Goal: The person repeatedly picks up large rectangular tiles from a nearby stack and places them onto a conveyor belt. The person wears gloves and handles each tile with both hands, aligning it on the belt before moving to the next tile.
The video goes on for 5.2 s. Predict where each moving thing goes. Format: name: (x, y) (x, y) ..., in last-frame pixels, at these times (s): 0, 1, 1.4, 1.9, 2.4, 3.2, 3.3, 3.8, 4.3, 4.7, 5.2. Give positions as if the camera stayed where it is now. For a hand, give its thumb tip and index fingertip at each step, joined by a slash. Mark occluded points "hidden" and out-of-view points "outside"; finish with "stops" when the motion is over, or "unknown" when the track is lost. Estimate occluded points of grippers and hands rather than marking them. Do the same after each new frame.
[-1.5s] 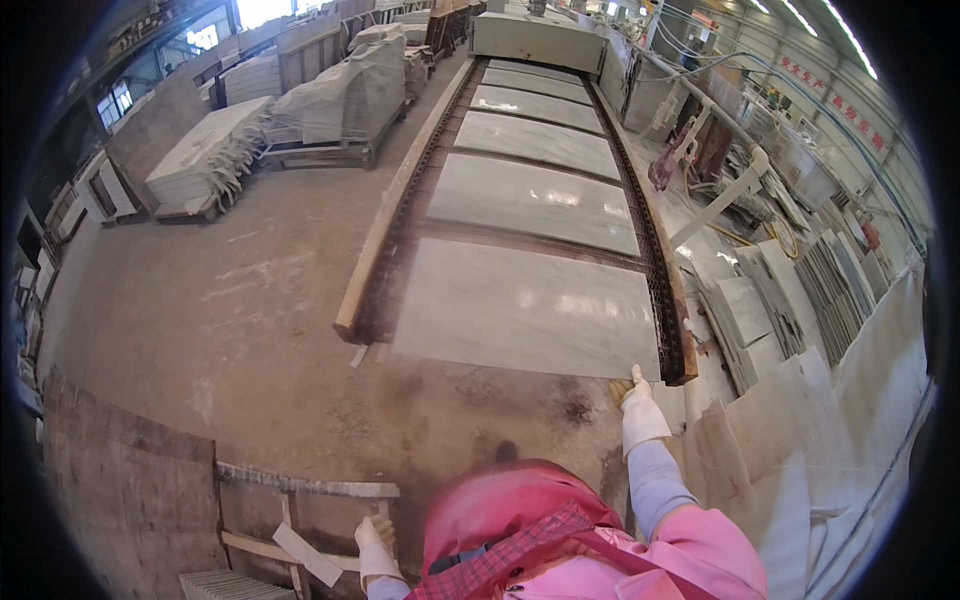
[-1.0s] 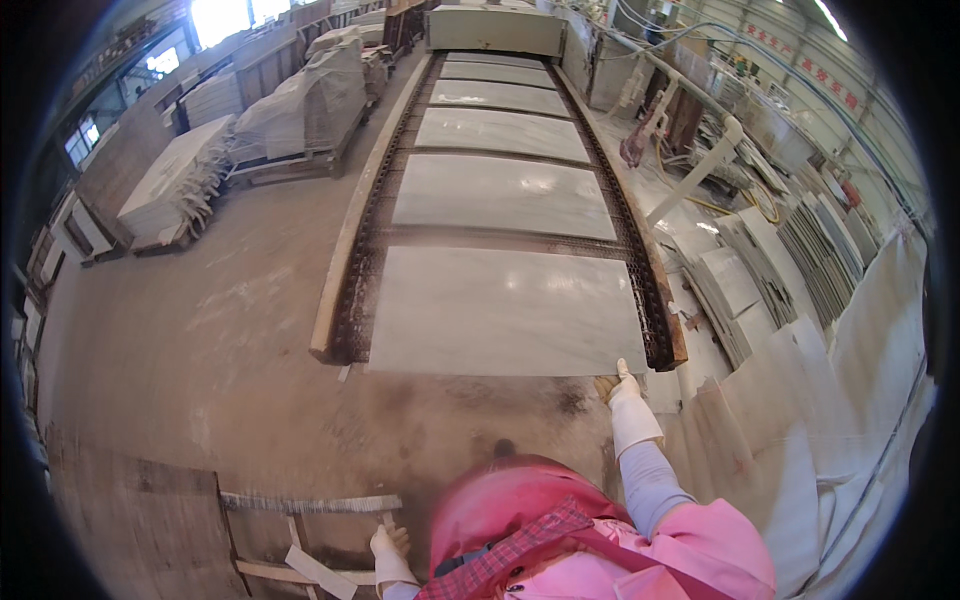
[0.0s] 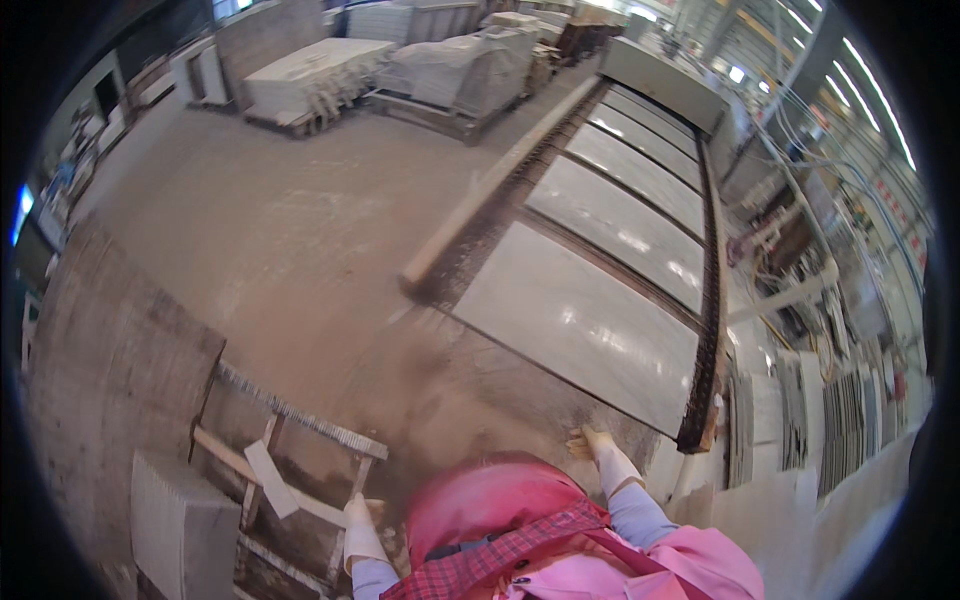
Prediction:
white marble tile: (202, 552) (202, 552) (202, 552) (202, 552) (202, 552) (202, 552) (202, 552) (207, 561) (217, 558) (234, 565) (238, 577)
left hand: (355, 494)/(377, 502) outside outside outside outside outside outside outside outside outside outside
right hand: (584, 426)/(572, 434) (520, 421)/(521, 432) (459, 449)/(464, 454) (383, 538)/(393, 538) (336, 554)/(347, 555) (316, 579)/(324, 578) (315, 582)/(324, 579) (232, 523)/(233, 505) (212, 496)/(210, 479) (238, 498)/(234, 493) (250, 519)/(256, 516)

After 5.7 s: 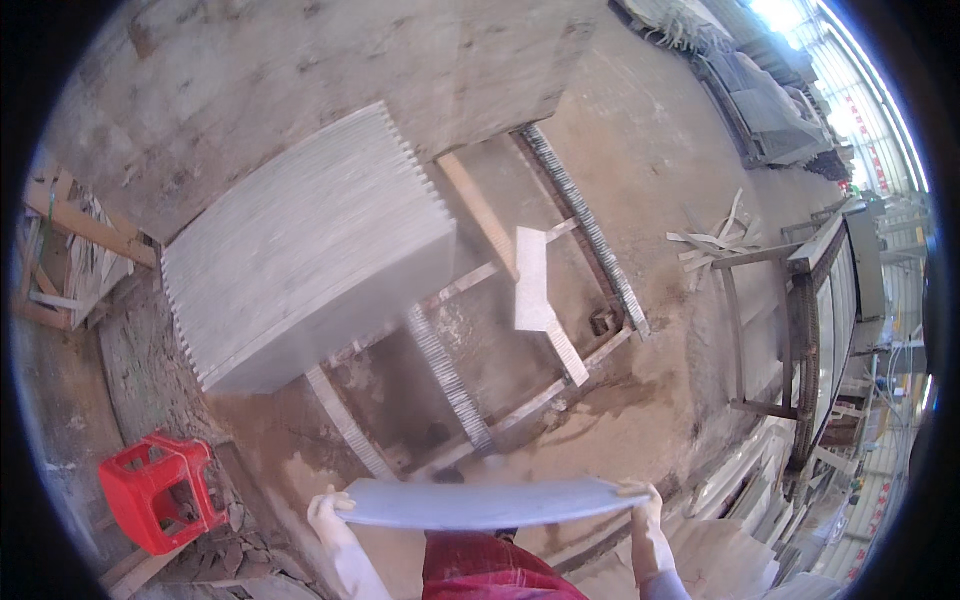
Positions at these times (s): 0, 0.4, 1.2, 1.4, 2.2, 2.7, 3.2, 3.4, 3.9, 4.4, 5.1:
white marble tile: (487, 504) (558, 548) (704, 533) (729, 504) (781, 431) (792, 401) (806, 388) (807, 384) (796, 384) (794, 383) (781, 385)
left hand: (332, 499)/(340, 505) (390, 497)/(396, 511) (703, 427)/(699, 434) (731, 374)/(728, 375) (761, 302)/(759, 305) (784, 284)/(781, 284) (803, 292)/(801, 294) (801, 290)/(800, 292) (799, 277)/(789, 285) (819, 284)/(814, 283) (767, 300)/(748, 307)
right hand: (633, 491)/(627, 485) (663, 543)/(653, 544) (732, 567)/(727, 572) (748, 556)/(743, 561) (790, 485)/(790, 486) (798, 461)/(796, 462) (794, 467)/(797, 464) (799, 463)/(802, 459) (801, 454)/(802, 447) stops

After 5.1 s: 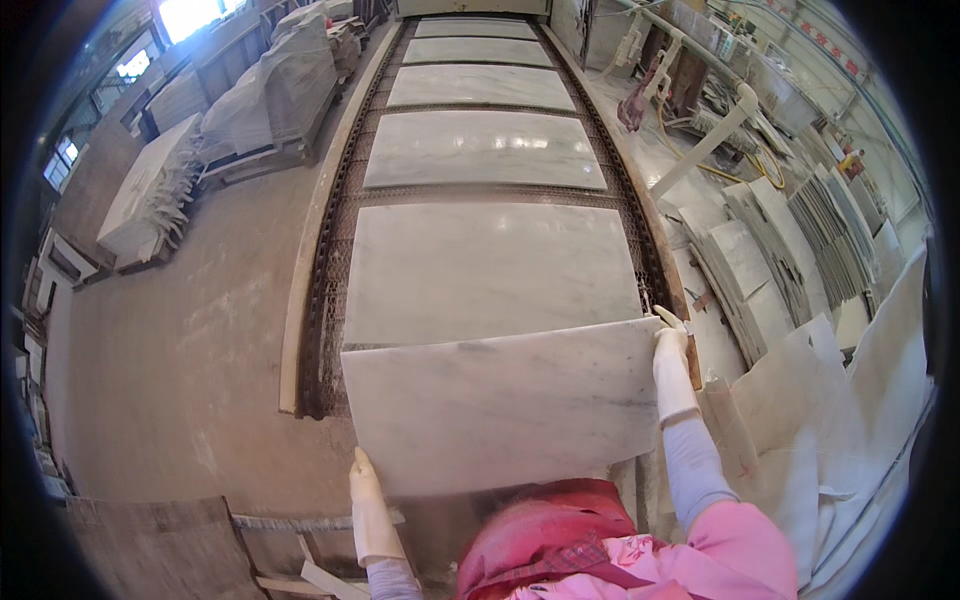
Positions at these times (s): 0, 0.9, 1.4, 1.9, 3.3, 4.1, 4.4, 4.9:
left hand: (356, 448)/(371, 452) (353, 432)/(366, 444) (344, 446)/(354, 459) (338, 444)/(349, 454) (339, 441)/(350, 454) (341, 434)/(351, 447) stops
right hand: (663, 322)/(658, 310) (649, 410)/(643, 425) (645, 418)/(639, 432) stops

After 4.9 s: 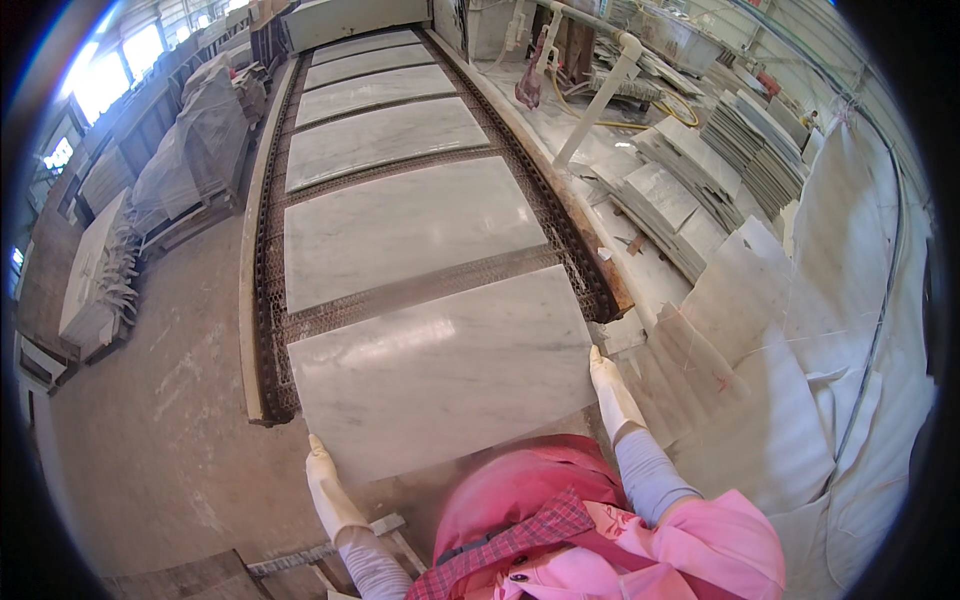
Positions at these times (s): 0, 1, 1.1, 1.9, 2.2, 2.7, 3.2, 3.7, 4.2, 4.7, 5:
white marble tile: (446, 374) (442, 369) (441, 369) (438, 361) (440, 360) (442, 357) (439, 353) (434, 351) stops
left hand: (310, 432)/(324, 449) (306, 424)/(320, 442) (306, 424)/(320, 442) (307, 418)/(318, 436) (306, 416)/(318, 435) (302, 413)/(312, 433) (301, 409)/(311, 431) (302, 412)/(319, 425) (345, 513)/(366, 504) (366, 508)/(384, 507) (374, 525)/(394, 524)

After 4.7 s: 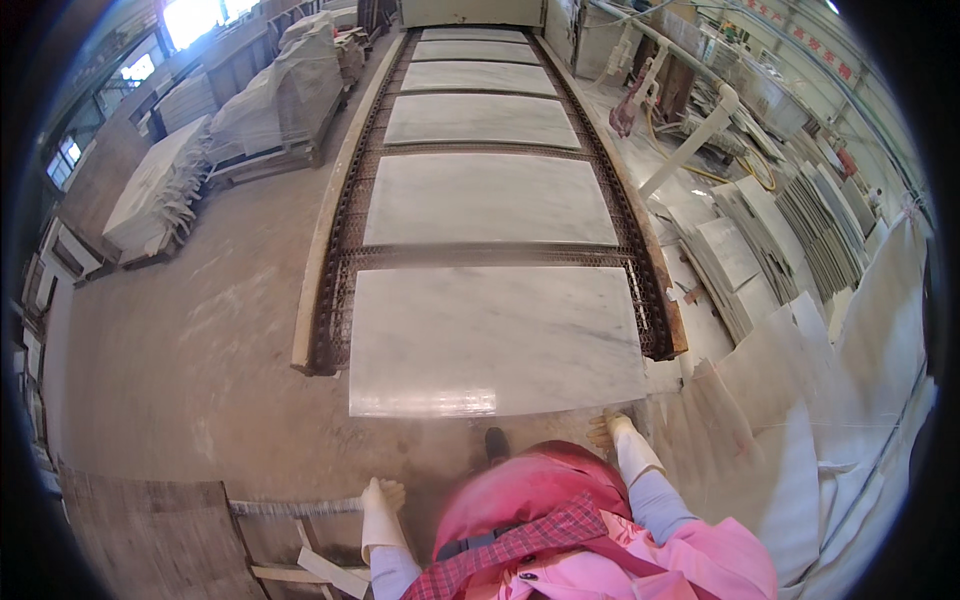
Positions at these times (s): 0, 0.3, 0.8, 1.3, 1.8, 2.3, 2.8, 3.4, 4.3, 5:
left hand: (372, 479)/(391, 483) (375, 497)/(395, 501) (378, 564)/(400, 562) (416, 587)/(425, 584) (443, 597)/(459, 584) outside outside outside outside outside
right hand: (607, 409)/(591, 423) (599, 412)/(585, 427) (558, 406)/(551, 421) (518, 391)/(515, 406) (562, 399)/(560, 415) (542, 406)/(543, 421) (504, 425)/(512, 436) (447, 508)/(462, 509) (427, 579)/(439, 572) outside

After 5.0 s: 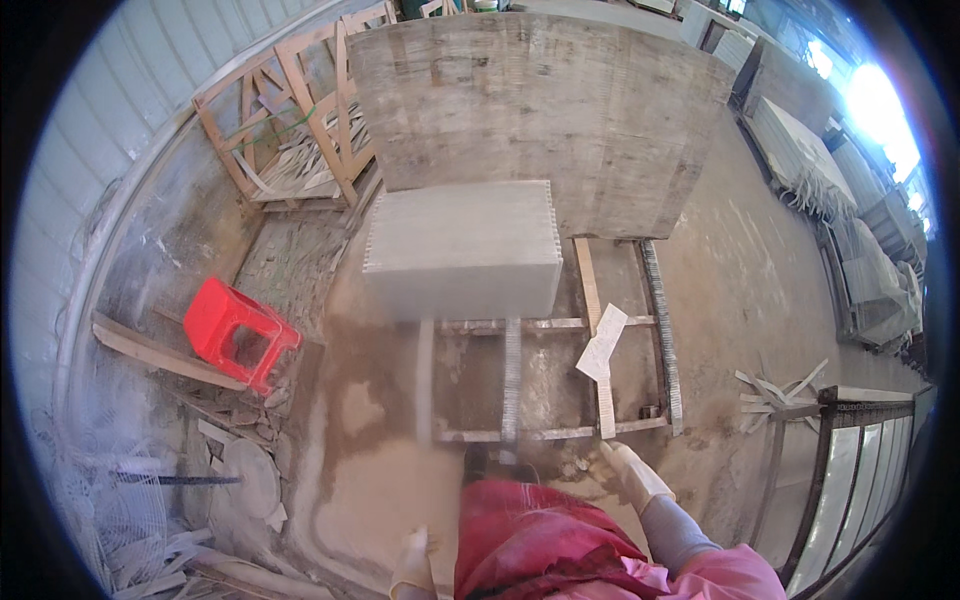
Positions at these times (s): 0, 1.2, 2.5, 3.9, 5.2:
white marble tile: (462, 291) (466, 302) (464, 297) (493, 436) (661, 563)
left hand: (419, 523)/(431, 527) (364, 284)/(352, 292) (357, 276)/(352, 284) (384, 384)/(386, 391) (672, 408)/(668, 409)
right hand: (602, 445)/(594, 457) (560, 289)/(577, 287) (554, 267)/(575, 281) (637, 468)/(630, 469) outside

